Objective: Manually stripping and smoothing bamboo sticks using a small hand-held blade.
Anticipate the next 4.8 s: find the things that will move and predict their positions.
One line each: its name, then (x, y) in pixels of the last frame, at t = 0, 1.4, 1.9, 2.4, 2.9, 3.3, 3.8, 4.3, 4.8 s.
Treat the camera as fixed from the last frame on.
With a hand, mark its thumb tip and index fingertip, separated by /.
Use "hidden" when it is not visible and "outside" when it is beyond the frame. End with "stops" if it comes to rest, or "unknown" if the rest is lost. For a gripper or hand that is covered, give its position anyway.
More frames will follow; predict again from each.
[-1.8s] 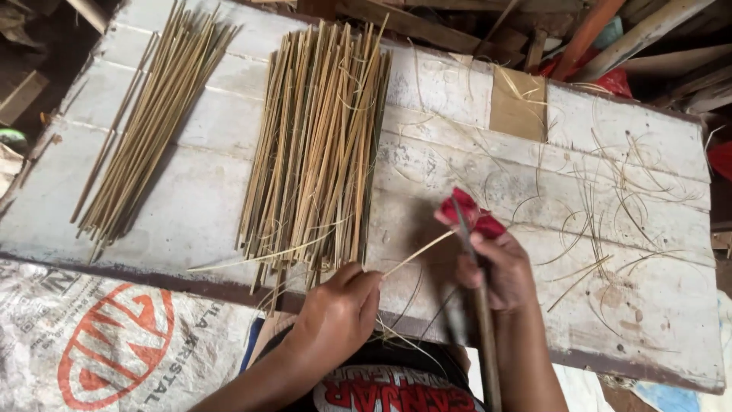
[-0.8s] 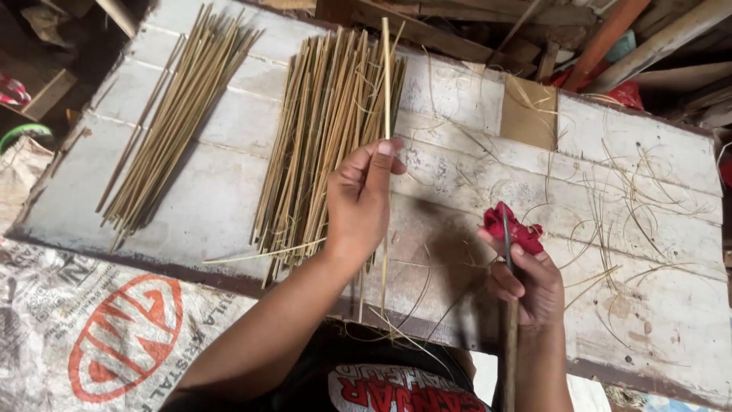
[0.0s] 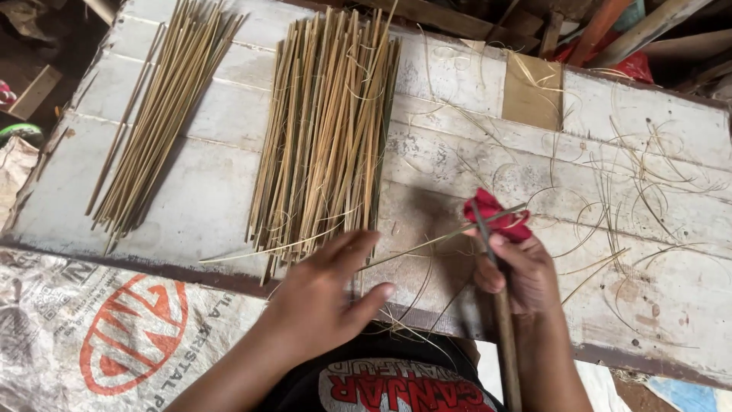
long-handled knife: (501, 303) (531, 283) (524, 294) (468, 329) (453, 323) (449, 328) (482, 311) (462, 314) (440, 316)
red cloth: (496, 215) (526, 189) (512, 188) (435, 241) (424, 256) (414, 253) (462, 220) (433, 232) (412, 242)
thin bamboo stick: (423, 245) (446, 244) (423, 255) (425, 265) (416, 267) (379, 281) (364, 283) (337, 300) (330, 288)
left hand: (379, 276)/(377, 245) (391, 285)/(396, 292) (391, 286)/(402, 274) (394, 292)/(410, 280) (387, 293)/(406, 289) (387, 282)/(397, 281) (383, 277)/(386, 276) (384, 273)/(382, 278) (378, 258)/(381, 276)
right hand: (493, 242)/(483, 218) (517, 208)/(502, 183) (500, 233)/(485, 203) (455, 226)/(456, 224) (428, 283)/(411, 260) (424, 272)/(411, 261) (463, 246)/(452, 223) (442, 262)/(435, 242) (418, 269)/(394, 238)

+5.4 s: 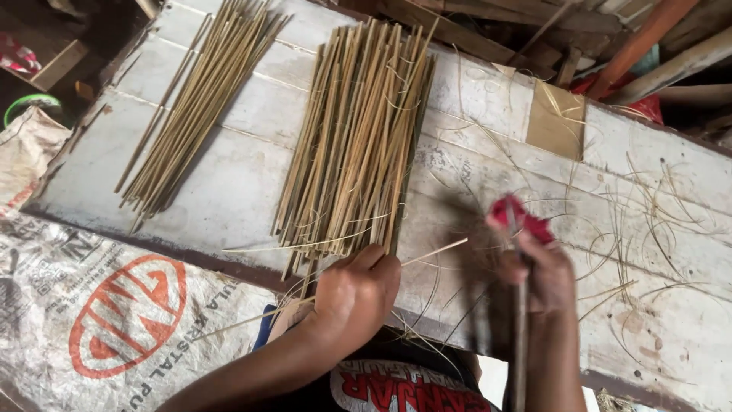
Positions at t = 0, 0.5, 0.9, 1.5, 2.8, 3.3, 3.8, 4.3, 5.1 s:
long-handled knife: (522, 303) (436, 188) (401, 179) (538, 262) (496, 340) (608, 315) (637, 312) (604, 313) (478, 340)
red cloth: (520, 220) (390, 49) (341, 56) (537, 176) (485, 242) (641, 219) (674, 211) (608, 211) (444, 267)
thin bamboo stick: (334, 288) (218, 200) (196, 95) (216, 100) stops
thin bamboo stick: hidden hidden hidden hidden (449, 264) (443, 275) (450, 278) (451, 280) (434, 280)
left hand: (371, 275)/(380, 291) (265, 154)/(266, 147) (229, 75)/(214, 61) (367, 146)/(351, 138) (424, 278)/(430, 276) (404, 296)/(412, 297) (406, 305)/(411, 305) (402, 308)/(409, 308) (404, 309)/(421, 297)
right hand: (505, 235)/(494, 209) (382, 68)/(379, 67) (338, 74)/(334, 70) (532, 201)/(520, 164) (482, 274)/(491, 231) (620, 244)/(616, 220) (640, 227)/(636, 209) (605, 227)/(579, 191) (450, 289)/(429, 266)

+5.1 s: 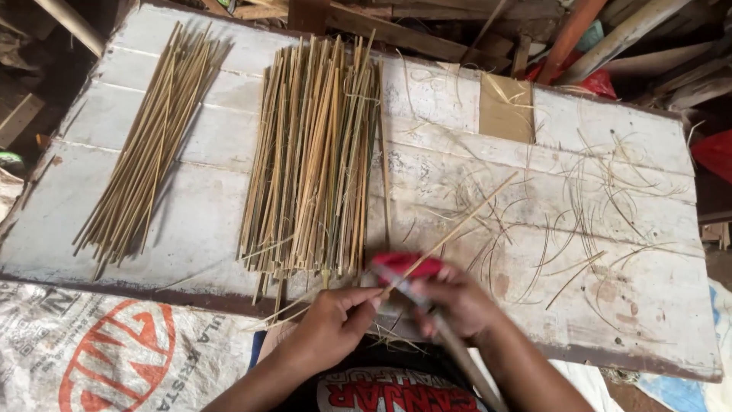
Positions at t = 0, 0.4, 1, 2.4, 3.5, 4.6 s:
long-handled knife: (446, 334) (464, 335) (442, 330) (473, 325) (461, 313) (526, 295)
red cloth: (406, 267) (424, 237) (404, 257) (442, 229) (428, 236) (518, 195)
thin bamboo stick: (400, 280) (397, 271) (402, 266) (395, 274) (391, 264) (386, 269)
left hand: (373, 313)/(390, 298) (365, 298)/(378, 286) (367, 289)/(380, 278) (360, 294)/(371, 291) (359, 278)/(360, 284) (352, 288)/(350, 288)
right hand: (413, 287)/(393, 267) (451, 231)/(415, 232) (412, 279)/(399, 261) (450, 255)/(447, 218) (432, 259)/(419, 237) (501, 220)/(490, 218)

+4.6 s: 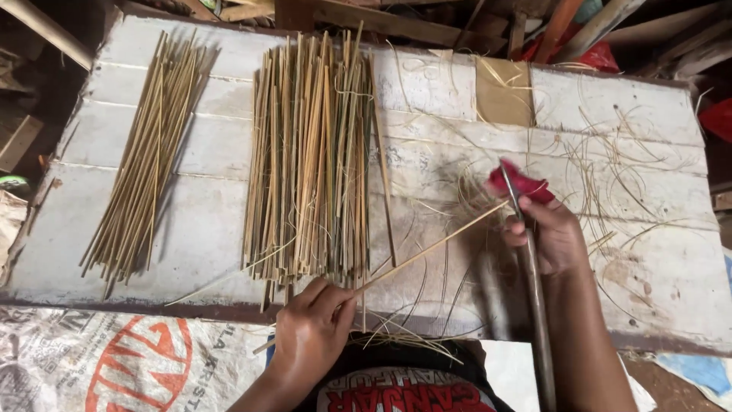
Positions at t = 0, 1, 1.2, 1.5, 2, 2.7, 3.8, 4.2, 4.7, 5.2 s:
long-handled knife: (534, 286) (523, 279) (429, 315) (514, 287) (445, 325) (455, 326) (494, 299) (514, 304) (550, 287) (562, 279)
red cloth: (518, 184) (506, 180) (388, 244) (492, 193) (406, 252) (419, 261) (484, 212) (504, 215) (534, 180) (549, 169)
thin bamboo stick: (389, 272) (388, 266) (394, 252) (391, 259) (341, 323) (349, 331) (405, 233) (438, 249) (403, 275) (403, 276)
left hand: (356, 294)/(354, 294) (346, 285)/(347, 293) (358, 268)/(361, 277) (348, 277)/(352, 281) (381, 279)/(384, 276) (389, 293)/(396, 295) (342, 255)/(346, 246) (374, 298)/(370, 261) (362, 307)/(371, 303) (369, 312)/(374, 318)
right hand: (503, 212)/(492, 210) (492, 206)/(481, 182) (402, 265)/(380, 226) (489, 213)/(481, 210) (422, 264)/(406, 226) (428, 273)/(412, 259) (486, 236)/(469, 213) (503, 241)/(485, 229) (532, 202)/(510, 175) (532, 190)/(515, 169)

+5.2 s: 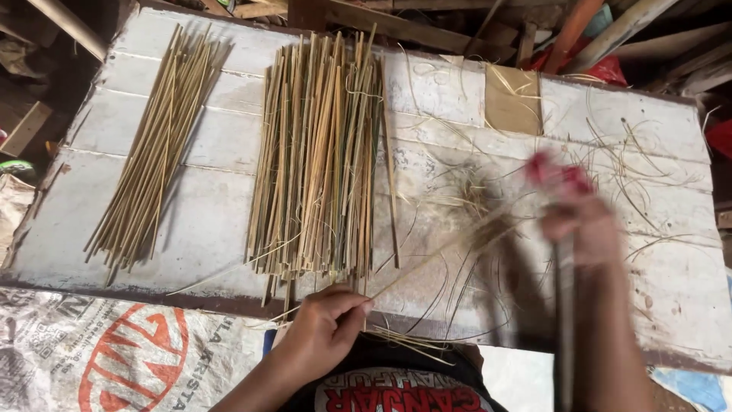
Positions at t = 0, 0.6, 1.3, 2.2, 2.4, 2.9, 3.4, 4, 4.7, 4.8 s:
long-handled knife: (565, 286) (569, 273) (439, 332) (529, 277) (451, 309) (445, 309) (446, 312) (487, 297) (511, 281) (437, 321)
red cloth: (557, 175) (568, 155) (400, 263) (512, 171) (408, 235) (401, 241) (400, 240) (447, 216) (495, 177) (401, 246)
thin bamboo stick: (406, 275) (397, 269) (398, 274) (386, 262) (388, 259) (384, 261) (396, 257) (405, 253) (403, 244) (376, 272)
left hand: (370, 309)/(375, 315) (364, 305)/(369, 311) (380, 297)/(400, 288) (358, 293)/(365, 298) (367, 280)/(376, 283) (362, 283)/(370, 282) (368, 282)/(375, 274) (364, 283)/(365, 289) (365, 276)/(362, 287) (371, 270)/(368, 277)
right hand: (540, 196)/(522, 174) (551, 189)/(532, 165) (413, 275)/(396, 250) (502, 198)/(495, 176) (417, 255)/(400, 238) (410, 256)/(391, 241) (410, 263)/(394, 248) (451, 228)/(439, 213) (480, 214)/(468, 183) (419, 254)/(410, 242)

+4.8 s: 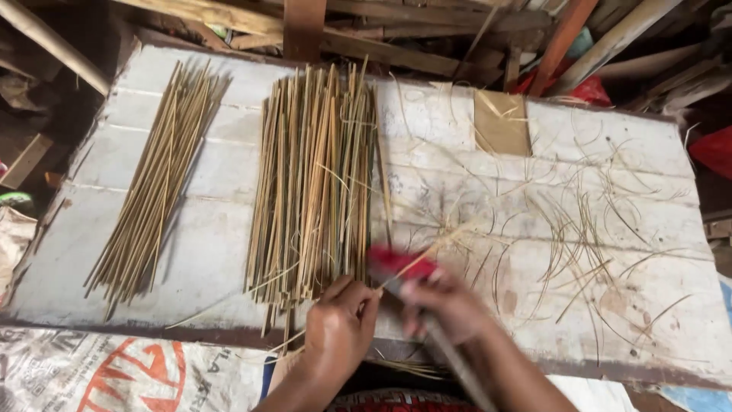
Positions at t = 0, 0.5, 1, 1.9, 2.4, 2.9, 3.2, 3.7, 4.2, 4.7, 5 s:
long-handled knife: (440, 338) (446, 332) (505, 307) (446, 343) (485, 325) (513, 309) (451, 332) (516, 308) (494, 310) (519, 304) (559, 266)
red cloth: (401, 263) (404, 248) (486, 220) (407, 268) (454, 243) (494, 216) (410, 257) (493, 219) (476, 207) (494, 210) (576, 149)
thin bamboo stick: (377, 291) (395, 267) (384, 284) (343, 316) (334, 319) (398, 278) (418, 258) (413, 273) (394, 254) (391, 265) (284, 268)
left hand: (373, 289)/(370, 295) (372, 279)/(371, 291) (357, 293)/(358, 292) (382, 293)/(390, 289) (378, 290)/(383, 295) (354, 317)/(362, 319) (356, 307)/(362, 313) (314, 344)/(322, 340) (343, 291)/(351, 293) (312, 309)/(318, 303) (260, 295)/(264, 283)
right hand: (419, 271)/(411, 258) (421, 271)/(418, 246) (476, 243)/(469, 231) (416, 290)/(402, 278) (455, 261)/(442, 242) (485, 251)/(470, 221) (414, 283)/(398, 264) (495, 236)/(478, 215) (472, 242)/(470, 201) (494, 231)/(489, 225) (560, 168)/(554, 141)

